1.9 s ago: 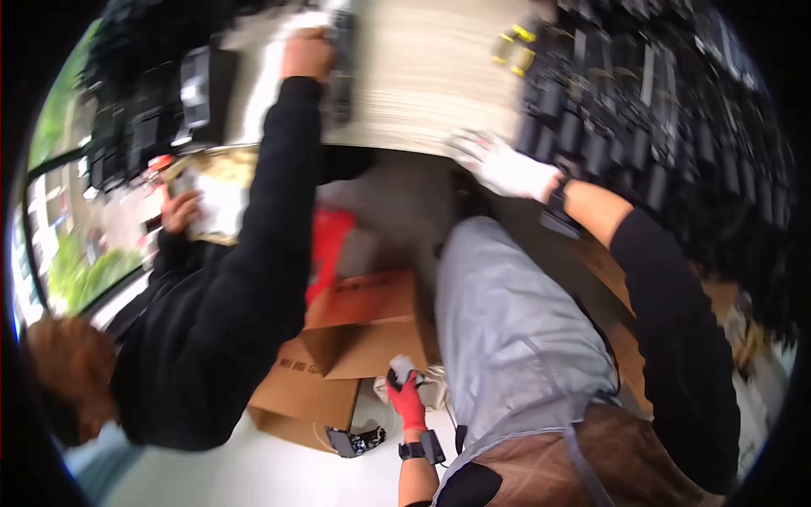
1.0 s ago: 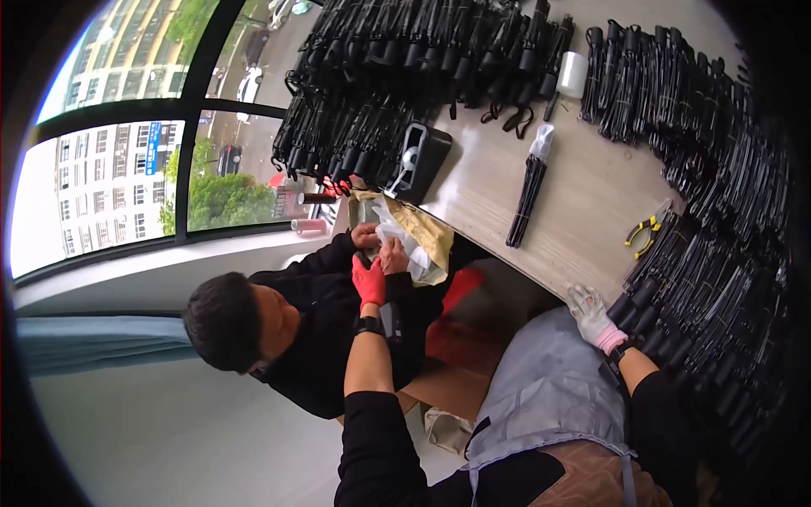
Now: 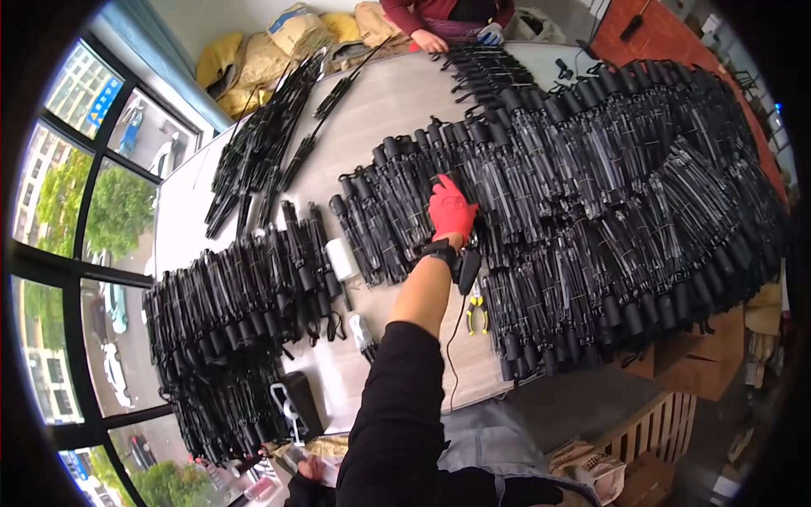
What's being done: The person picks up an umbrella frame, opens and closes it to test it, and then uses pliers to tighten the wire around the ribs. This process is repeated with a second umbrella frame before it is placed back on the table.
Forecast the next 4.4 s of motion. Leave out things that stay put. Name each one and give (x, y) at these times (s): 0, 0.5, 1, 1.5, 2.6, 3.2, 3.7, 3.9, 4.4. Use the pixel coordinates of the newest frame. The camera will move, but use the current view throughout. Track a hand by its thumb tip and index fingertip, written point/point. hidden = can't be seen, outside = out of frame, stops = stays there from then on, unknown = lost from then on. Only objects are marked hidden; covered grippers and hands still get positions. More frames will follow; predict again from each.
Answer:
black folding umbrella frame: (451, 184) (447, 220) (481, 424) (418, 386) (418, 392) (243, 371) (230, 328) (119, 218) (175, 200)
left hand: (465, 193)/(444, 180) (415, 267)/(418, 246) (424, 432)/(426, 404) (442, 382)/(426, 361) (441, 391)/(439, 368) (260, 373)/(303, 317) (244, 334)/(261, 309) (132, 302)/(171, 261) (237, 268)/(268, 251)
right hand: (577, 463)/(580, 456) (588, 402)/(597, 377) (559, 431)/(540, 407) (493, 393)/(490, 378) (582, 279)/(559, 300) (395, 402)/(390, 360) (337, 389)/(337, 377) (273, 297)/(269, 289) (318, 274)/(309, 250)

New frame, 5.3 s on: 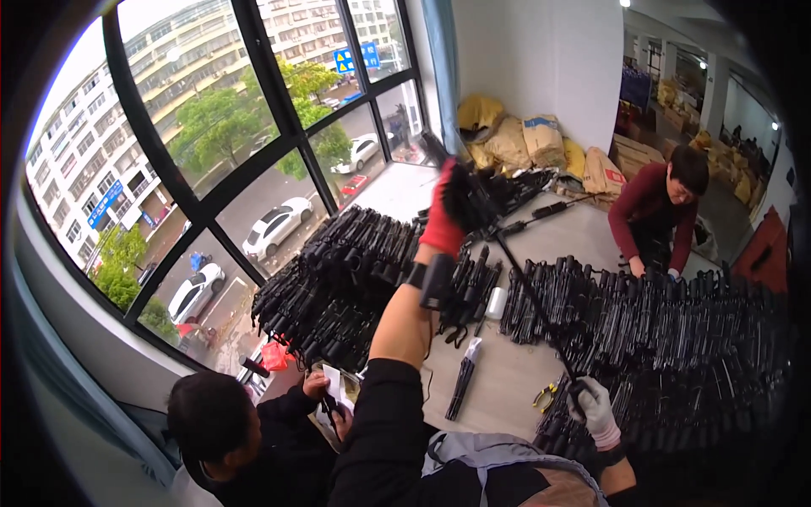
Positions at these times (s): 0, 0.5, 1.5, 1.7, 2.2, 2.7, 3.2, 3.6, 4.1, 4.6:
black folding umbrella frame: (494, 234) (552, 241) (471, 213) (500, 248) (528, 278) (521, 326) (490, 343) (450, 398) (461, 396) (496, 406)
yellow-handled pliers: (546, 395) (546, 395) (546, 395) (546, 395) (546, 395) (546, 395) (546, 395) (536, 400) (533, 422) (566, 358)
left hand: (449, 160)/(468, 160) (565, 231)/(541, 218) (386, 204)/(435, 192) (438, 178)/(489, 176) (537, 261)/(548, 253) (533, 342)/(533, 328) (504, 345)/(506, 342) (459, 384)/(460, 386) (471, 392)/(476, 389) (507, 420)/(509, 408)
right hand: (585, 391)/(575, 387) (569, 311)/(564, 299) (581, 385)/(568, 388) (581, 417)/(565, 422) (566, 339)/(555, 331) (563, 318)/(570, 287) (539, 363)/(536, 368) (520, 410)/(529, 408) (528, 421)/(534, 418) (572, 366)/(567, 354)

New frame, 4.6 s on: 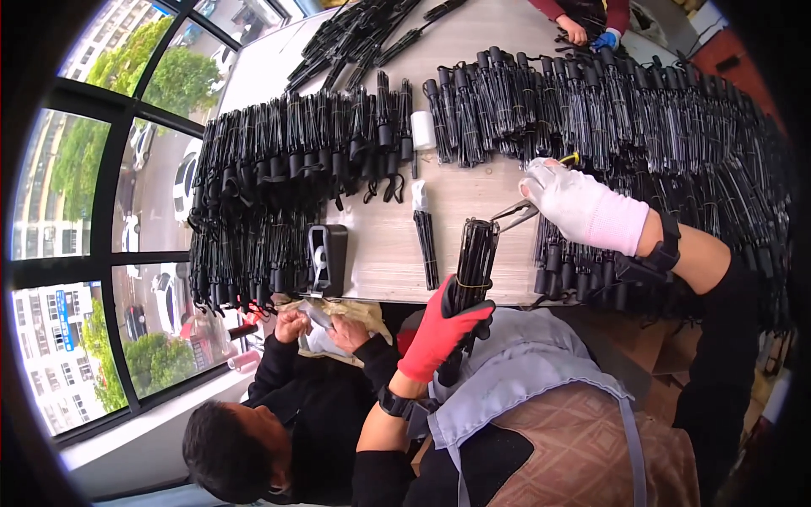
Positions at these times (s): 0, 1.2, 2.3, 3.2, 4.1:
black folding umbrella frame: (469, 292) (466, 283) (448, 253) (437, 245) (437, 245)
yellow-handled pliers: (537, 193) (517, 184) (508, 303) (500, 297) (502, 294)
left hand: (492, 306)/(487, 284) (489, 291)/(486, 271) (465, 248)/(461, 237) (461, 238)/(453, 231) (461, 237)/(451, 230)
right hand: (551, 201)/(537, 187) (524, 184)/(511, 170) (519, 317)/(516, 288) (514, 310)/(514, 288) (515, 307)/(515, 282)

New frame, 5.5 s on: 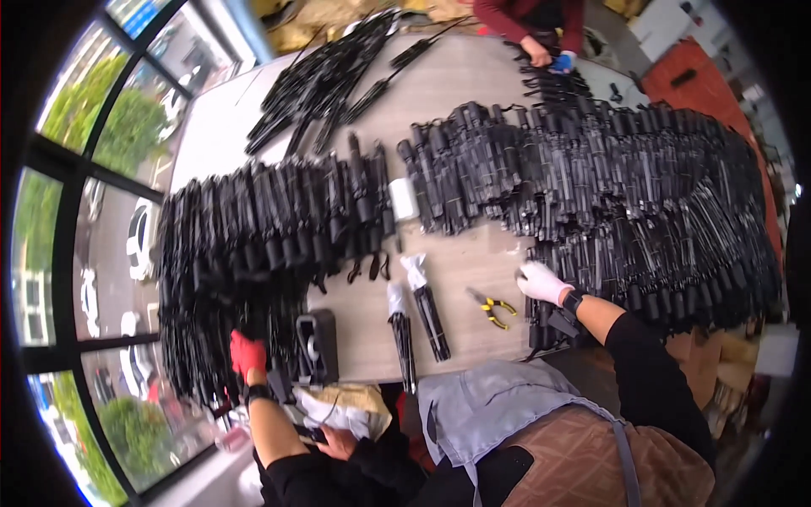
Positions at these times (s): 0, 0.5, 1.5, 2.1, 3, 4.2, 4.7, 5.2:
black folding umbrella frame: hidden (495, 151) (504, 224) (508, 280) (521, 238) outside (417, 98) (505, 154)
left hand: (261, 338)/(240, 331) (432, 321)/(420, 306) (488, 199)/(507, 183) (514, 285)/(494, 255) (502, 235)/(519, 219) (518, 209)/(530, 183) (234, 217)/(260, 166) (560, 141)/(557, 137)
right hand: (522, 276)/(524, 274) (486, 171)/(495, 158) (541, 323)/(528, 323) (519, 268)/(518, 257) (565, 328)/(533, 312) (495, 262)/(480, 237) (582, 285)/(568, 285) (560, 254)/(562, 221)

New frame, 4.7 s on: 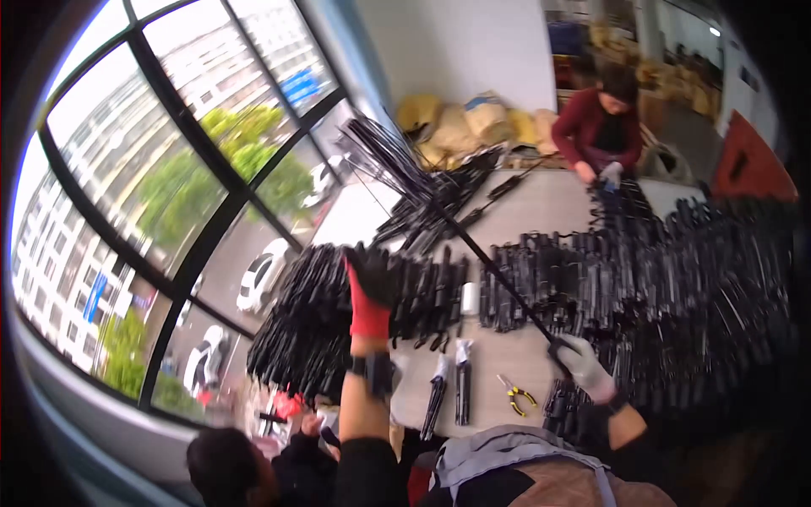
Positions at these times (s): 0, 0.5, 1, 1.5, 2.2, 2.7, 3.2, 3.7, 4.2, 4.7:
black folding umbrella frame: (444, 218) (486, 249) (455, 248) (455, 216) (480, 274) (496, 329) (474, 348) (448, 387) (483, 401) (484, 394)
yellow-handled pliers: (517, 395) (517, 395) (517, 395) (517, 395) (517, 395) (517, 395) (517, 395) (534, 385) (543, 338) (538, 334)
left hand: (351, 249)/(370, 238) (501, 236)/(506, 236) (452, 266)/(481, 264) (435, 278)/(428, 265) (480, 250)/(499, 248) (517, 337)/(516, 322) (494, 352)/(492, 340) (461, 384)/(463, 384) (498, 409)/(498, 404) (501, 399)/(495, 399)
right hand: (551, 350)/(542, 351) (538, 326)/(539, 300) (482, 310)/(479, 303) (531, 338)/(524, 340) (529, 336)/(530, 316) (563, 300)/(552, 280) (504, 346)/(501, 347) (525, 392)/(530, 388) (553, 339)/(546, 332) (543, 332)/(541, 327)

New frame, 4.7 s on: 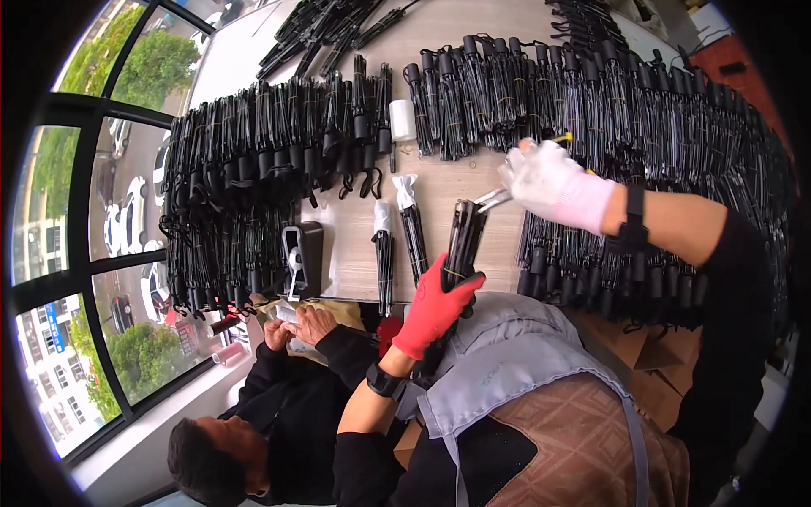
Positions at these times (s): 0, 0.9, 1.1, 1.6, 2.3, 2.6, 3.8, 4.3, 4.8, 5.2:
black folding umbrella frame: (456, 273) (234, 245) hidden hidden hidden hidden hidden hidden hidden hidden
black folding umbrella frame: hidden hidden hidden hidden (609, 177) (542, 158) (423, 196) (401, 84) outside hidden
yellow-handled pliers: (522, 181) (498, 226) stops
left hand: (482, 279)/(472, 276) (238, 267)/(223, 250) (253, 251)/(230, 241) (478, 164)/(488, 133) (628, 172)/(633, 180) (556, 179)/(564, 161) (429, 178)/(458, 164) (434, 63)/(470, 47) outside (494, 14)/(485, 27)
right hand: (528, 179)/(523, 170) (521, 181)/(524, 173) (608, 126)/(619, 119) (601, 143)/(594, 146) (550, 262)/(569, 234) (528, 260)/(547, 247) (569, 180)/(538, 184) (492, 193)/(483, 185) (485, 89)/(489, 55) (490, 93)/(460, 87)

